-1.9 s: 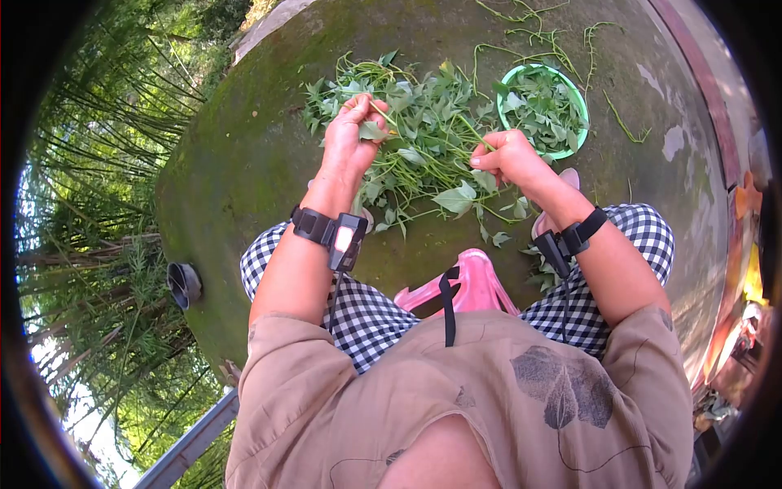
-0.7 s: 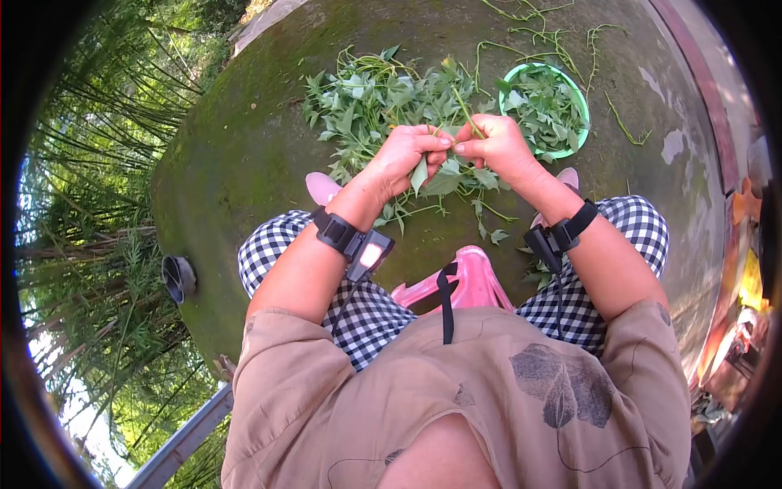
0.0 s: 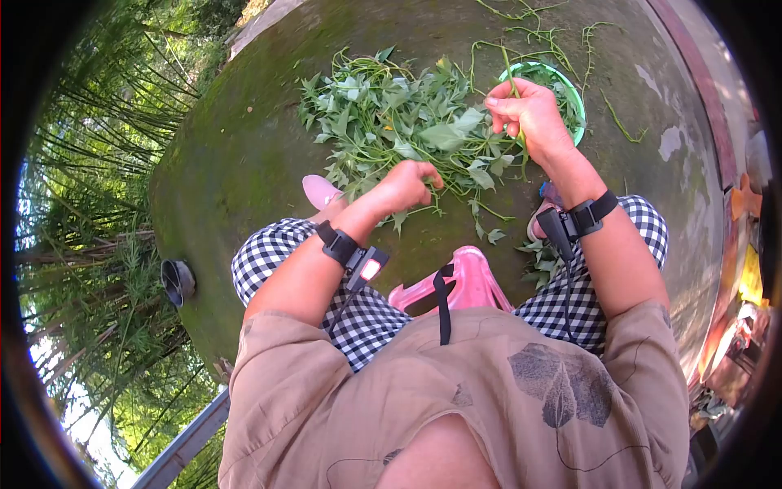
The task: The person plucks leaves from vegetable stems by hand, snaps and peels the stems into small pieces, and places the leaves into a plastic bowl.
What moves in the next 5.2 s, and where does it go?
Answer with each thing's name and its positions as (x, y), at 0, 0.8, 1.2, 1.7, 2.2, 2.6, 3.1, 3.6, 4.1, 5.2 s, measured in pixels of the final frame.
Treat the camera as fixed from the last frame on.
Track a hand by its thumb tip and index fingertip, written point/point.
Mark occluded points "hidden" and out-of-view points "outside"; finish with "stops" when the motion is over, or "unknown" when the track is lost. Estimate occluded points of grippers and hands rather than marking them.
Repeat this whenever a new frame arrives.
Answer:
thick green vine stem: (517, 100) (487, 148) (500, 133) (480, 117) (463, 135) (451, 113) (475, 100) (525, 60) (476, 66) (472, 114)
handful of plucked leaves and stalks: (413, 193) (428, 180) (420, 155) (431, 175) (440, 167) (422, 146) (425, 123) (385, 111) (396, 124) (426, 138)
left hand: (430, 200)/(435, 181) (467, 156)/(460, 155) (427, 133)/(436, 138) (456, 150)/(459, 143) (474, 143)/(473, 136) (452, 118)/(446, 121) (457, 107)/(451, 113) (422, 80)/(419, 88) (441, 99)/(438, 108) (453, 119)/(444, 109)
right hand: (490, 101)/(493, 101) (456, 141)/(461, 141) (472, 103)/(467, 120) (462, 97)/(451, 109) (443, 107)/(427, 121) (454, 114)/(460, 124) (474, 94)/(475, 112) (518, 66)/(529, 73) (466, 82)/(455, 80) (463, 107)/(468, 114)

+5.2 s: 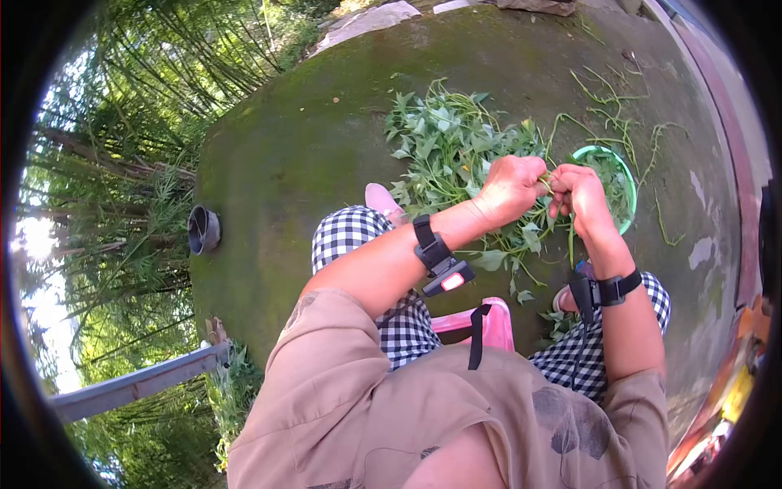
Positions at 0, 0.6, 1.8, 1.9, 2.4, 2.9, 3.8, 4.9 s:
thick green vine stem: (560, 189) (562, 206) (554, 241) (549, 232) (557, 229) (566, 215) (553, 218) (556, 223)
handful of plucked leaves and stalks: (518, 196) (507, 201) (480, 167) (486, 172) (487, 177) (488, 208) (498, 191) (502, 215)
left hand: (544, 189)/(539, 178) (540, 193)/(539, 185) (501, 132)/(502, 136) (507, 142)/(508, 145) (513, 163)/(511, 158) (509, 222)/(509, 212) (518, 172)/(516, 175) (537, 209)/(533, 211)
right hand: (555, 182)/(556, 189) (551, 183)/(547, 191) (537, 222)/(531, 224) (535, 209)/(528, 217) (536, 221)/(538, 222) (554, 207)/(549, 205) (531, 210)/(535, 209) (542, 230)/(546, 222)

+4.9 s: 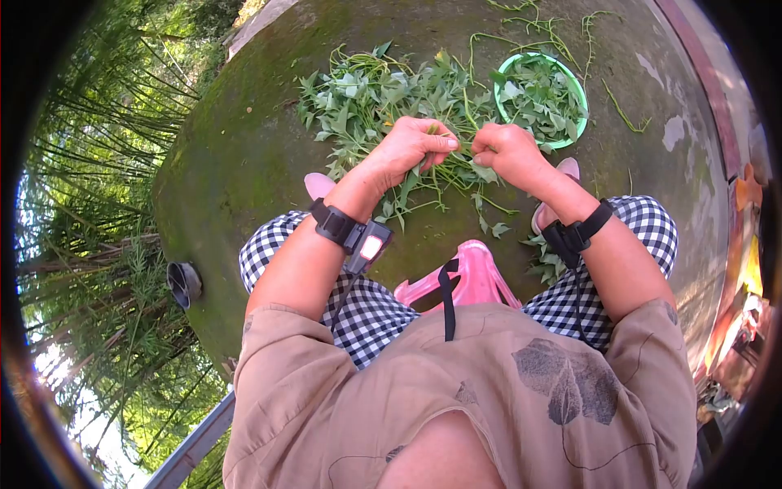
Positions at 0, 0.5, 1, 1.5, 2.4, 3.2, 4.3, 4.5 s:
thick green vine stem: (491, 147) (480, 141) (514, 104) (533, 108) (512, 115) (485, 137) (503, 135) (492, 136)
handful of plucked leaves and stalks: (420, 161) (416, 165) (400, 169) (401, 192) (434, 162) (424, 169) (440, 171) (438, 173)
left hand: (458, 140)/(456, 144) (451, 139)/(448, 145) (427, 156)/(425, 160) (414, 200)/(419, 178) (459, 148)/(452, 146) (450, 138)/(448, 140) (466, 142)/(465, 144) (464, 141)/(463, 144)
right hand: (478, 160)/(479, 150) (458, 149)/(460, 144) (492, 86)/(491, 87) (507, 83)/(508, 84) (484, 98)/(484, 95) (458, 130)/(458, 129) (481, 140)/(476, 136) (471, 140)/(472, 137)

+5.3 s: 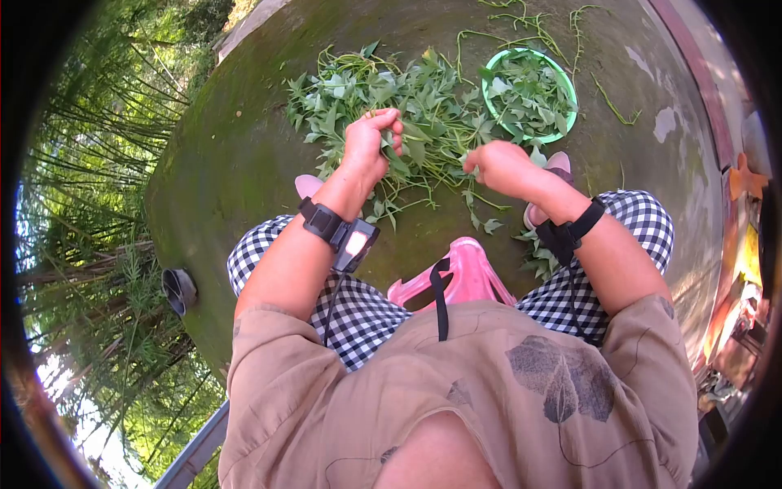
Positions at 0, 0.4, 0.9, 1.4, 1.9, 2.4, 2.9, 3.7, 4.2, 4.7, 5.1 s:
thick green vine stem: (495, 169) (537, 207) (552, 185) (509, 131) (438, 128) (433, 125) (418, 125) (467, 118) (746, 291) hidden hidden
handful of plucked leaves and stalks: (396, 139) (490, 105) (564, 100) hidden hidden hidden hidden hidden hidden hidden hidden
single green leaf with stalk: hidden hidden hidden hidden (328, 175) (346, 178) (386, 215) (447, 117) (383, 151) (441, 164) (480, 194)
left hand: (393, 113)/(394, 115) (499, 75)/(496, 80) (542, 60)/(534, 53) (409, 144)/(412, 136) (421, 128)/(426, 131) (430, 138)/(428, 138) (415, 136)/(413, 144) (355, 116)/(362, 117) (322, 122)/(332, 123) (354, 130)/(368, 129) (361, 141)/(367, 129)
right hand: (485, 175)/(475, 172) (501, 235)/(497, 233) (514, 199)/(512, 195) (496, 117)/(494, 117) (437, 138)/(444, 141) (437, 149)/(451, 150) (427, 154)/(441, 150) (467, 137)/(479, 147) (745, 294)/(739, 290) (652, 282)/(651, 269) (442, 167)/(448, 170)

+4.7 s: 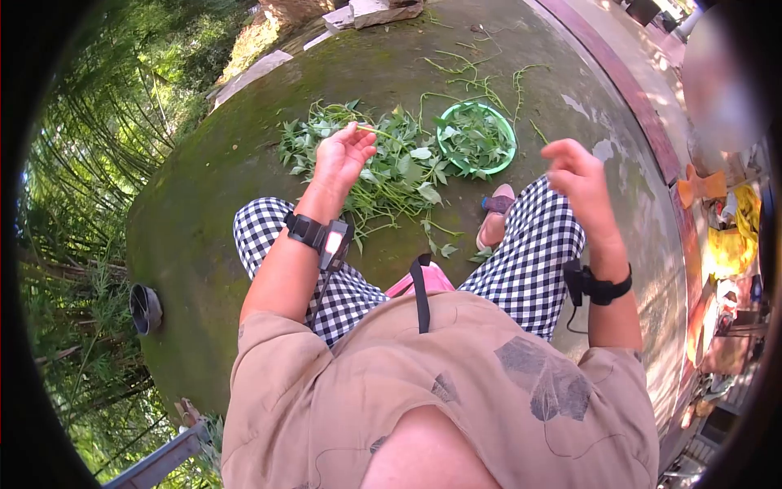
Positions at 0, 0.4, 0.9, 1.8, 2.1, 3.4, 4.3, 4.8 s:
single green leaf with stalk: (403, 149) (430, 173) (453, 150) (410, 160) (417, 159) (392, 152) (410, 130) (460, 116)
left hand: (350, 123)/(358, 124) (352, 135)/(356, 129) (376, 129)/(383, 111) (387, 120)/(388, 122) (361, 109)/(365, 111) (391, 124)/(391, 127) (388, 163)/(386, 167) (396, 159)/(399, 163)
right hand: (552, 172)/(547, 164) (403, 149)/(407, 154) (427, 129)/(436, 130) (401, 128)/(405, 127) (408, 133)/(409, 130) (401, 132)/(404, 130) (430, 96)/(430, 96) (469, 110)/(474, 108)

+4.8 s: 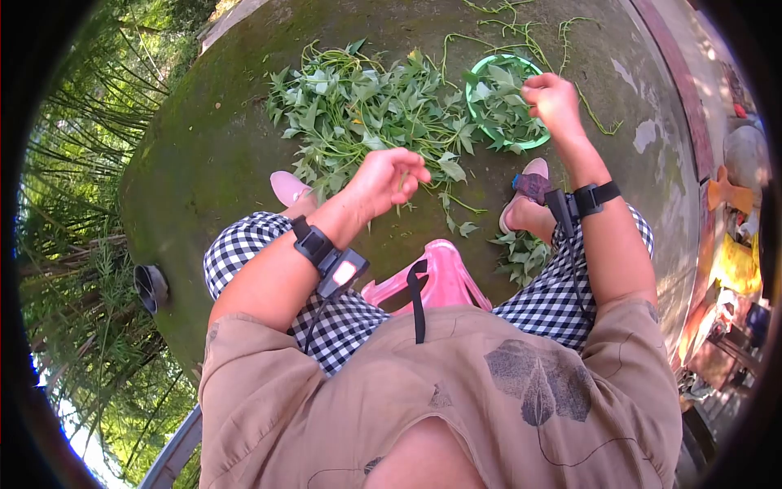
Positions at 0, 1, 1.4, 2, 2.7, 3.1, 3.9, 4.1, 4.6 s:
long branching leafy vine: hidden hidden hidden (378, 140) (350, 117) (388, 112) (409, 66) (422, 97) (451, 39)
left hand: (415, 158)/(419, 163) (410, 234)/(423, 198) (407, 225)/(431, 204) (396, 204)/(394, 203) (389, 191)/(394, 189) (363, 120)/(378, 121) (393, 80)/(400, 66) (403, 90)/(412, 89) (340, 41)/(377, 63)
right hand: (522, 90)/(527, 84) (528, 107)/(529, 116) (427, 142)/(428, 145) (385, 133)/(386, 135) (366, 91)/(364, 101) (417, 133)/(411, 135) (478, 63)/(462, 26) (460, 88)/(456, 75) (517, 59)/(508, 64)

